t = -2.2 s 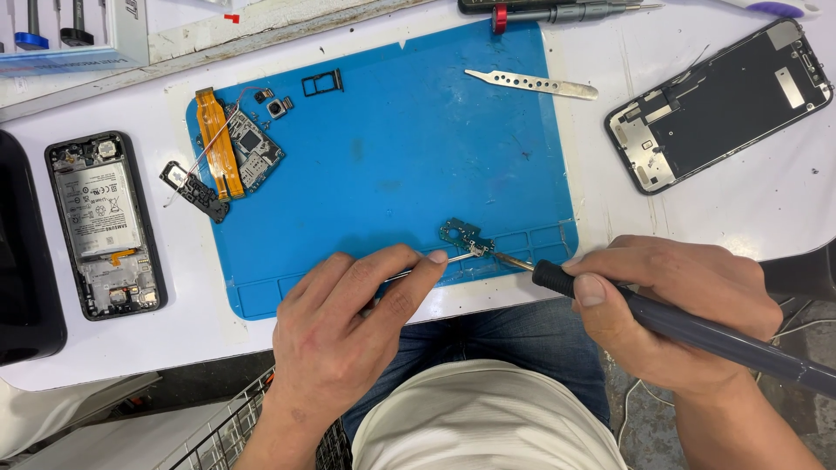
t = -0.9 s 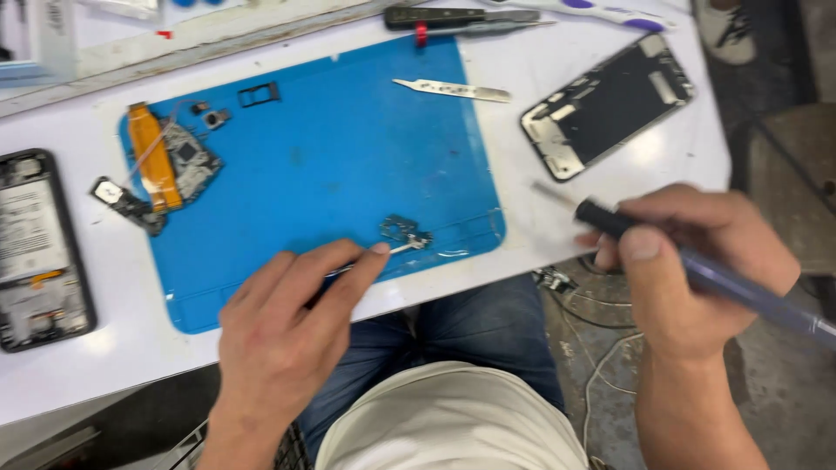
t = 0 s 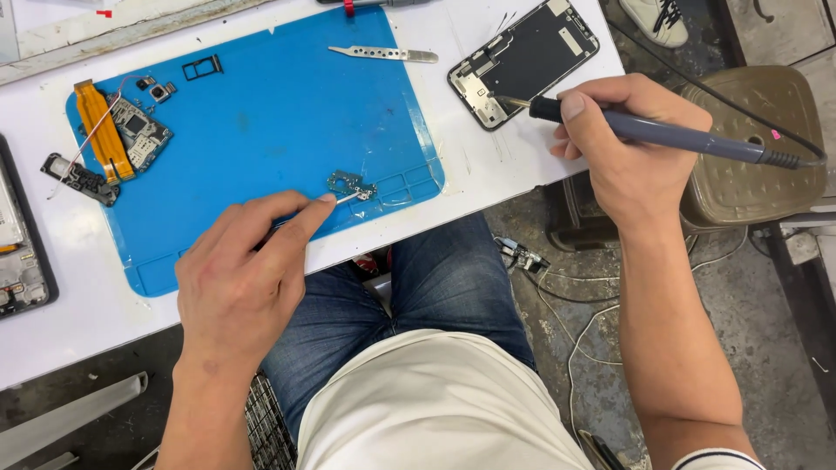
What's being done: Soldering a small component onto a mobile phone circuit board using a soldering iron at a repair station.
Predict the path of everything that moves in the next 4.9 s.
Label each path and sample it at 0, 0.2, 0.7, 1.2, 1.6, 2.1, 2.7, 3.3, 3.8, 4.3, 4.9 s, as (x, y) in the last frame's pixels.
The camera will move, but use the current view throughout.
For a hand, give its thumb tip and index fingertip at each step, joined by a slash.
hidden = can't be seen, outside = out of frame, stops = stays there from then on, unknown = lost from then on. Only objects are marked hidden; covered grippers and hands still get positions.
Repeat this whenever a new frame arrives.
grey soldering iron: (653, 132) (649, 130) (645, 127) (645, 125) (644, 126) (643, 125) (644, 124) (646, 123) (648, 117) (650, 116) (623, 178)
right hand: (569, 90)/(565, 102) (567, 90)/(563, 101) (563, 88)/(563, 98) (568, 87)/(564, 100) (566, 88)/(564, 102) (566, 88)/(563, 102) (565, 86)/(564, 106) (570, 85)/(566, 105) (578, 82)/(571, 103) (582, 81)/(574, 106) (541, 144)/(550, 132)

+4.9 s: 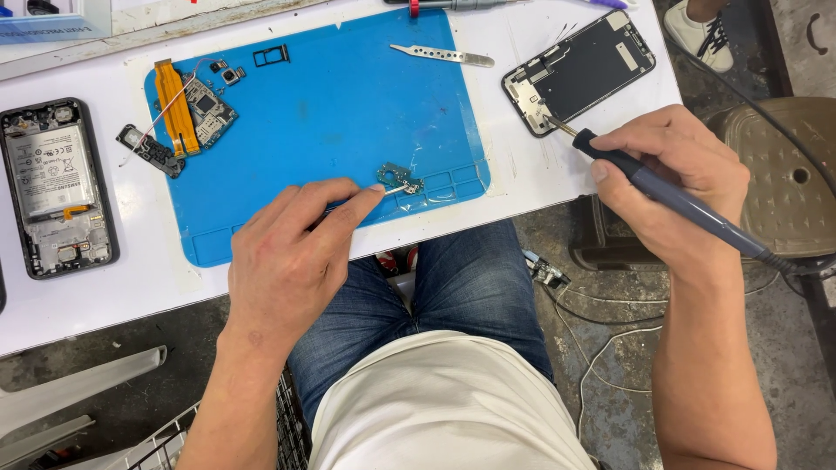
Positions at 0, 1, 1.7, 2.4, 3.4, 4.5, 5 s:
grey soldering iron: (673, 196) (693, 149) (695, 147) (694, 147) (566, 211) (556, 211) (560, 205)
right hand: (591, 156)/(601, 145) (623, 108)/(620, 123) (625, 106)/(621, 122) (624, 106)/(620, 123) (486, 196)/(487, 179) (474, 201)/(477, 185) (481, 196)/(484, 179)

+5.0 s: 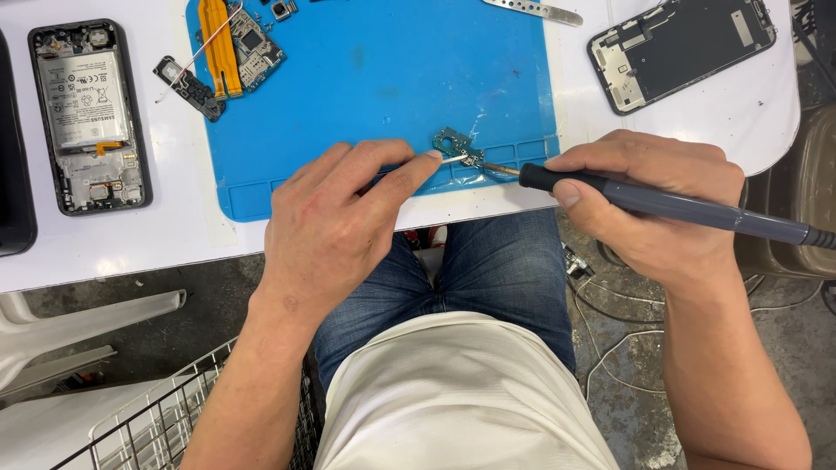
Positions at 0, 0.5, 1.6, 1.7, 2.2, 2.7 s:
grey soldering iron: (649, 201) (649, 201) (647, 202) (647, 203) (661, 196) (676, 193)
metal tweezers: (418, 164) (420, 164) (419, 164) (420, 163) (418, 163) (424, 148)
left hand: (387, 162)/(432, 161) (383, 161)/(432, 160) (385, 162)/(433, 162) (384, 162)/(433, 162) (389, 164)/(430, 157) (431, 165)/(433, 125)
right hand: (554, 181)/(558, 160) (552, 181)/(553, 161) (553, 181)/(553, 163) (553, 182)/(553, 163) (577, 168)/(571, 152) (603, 156)/(597, 143)

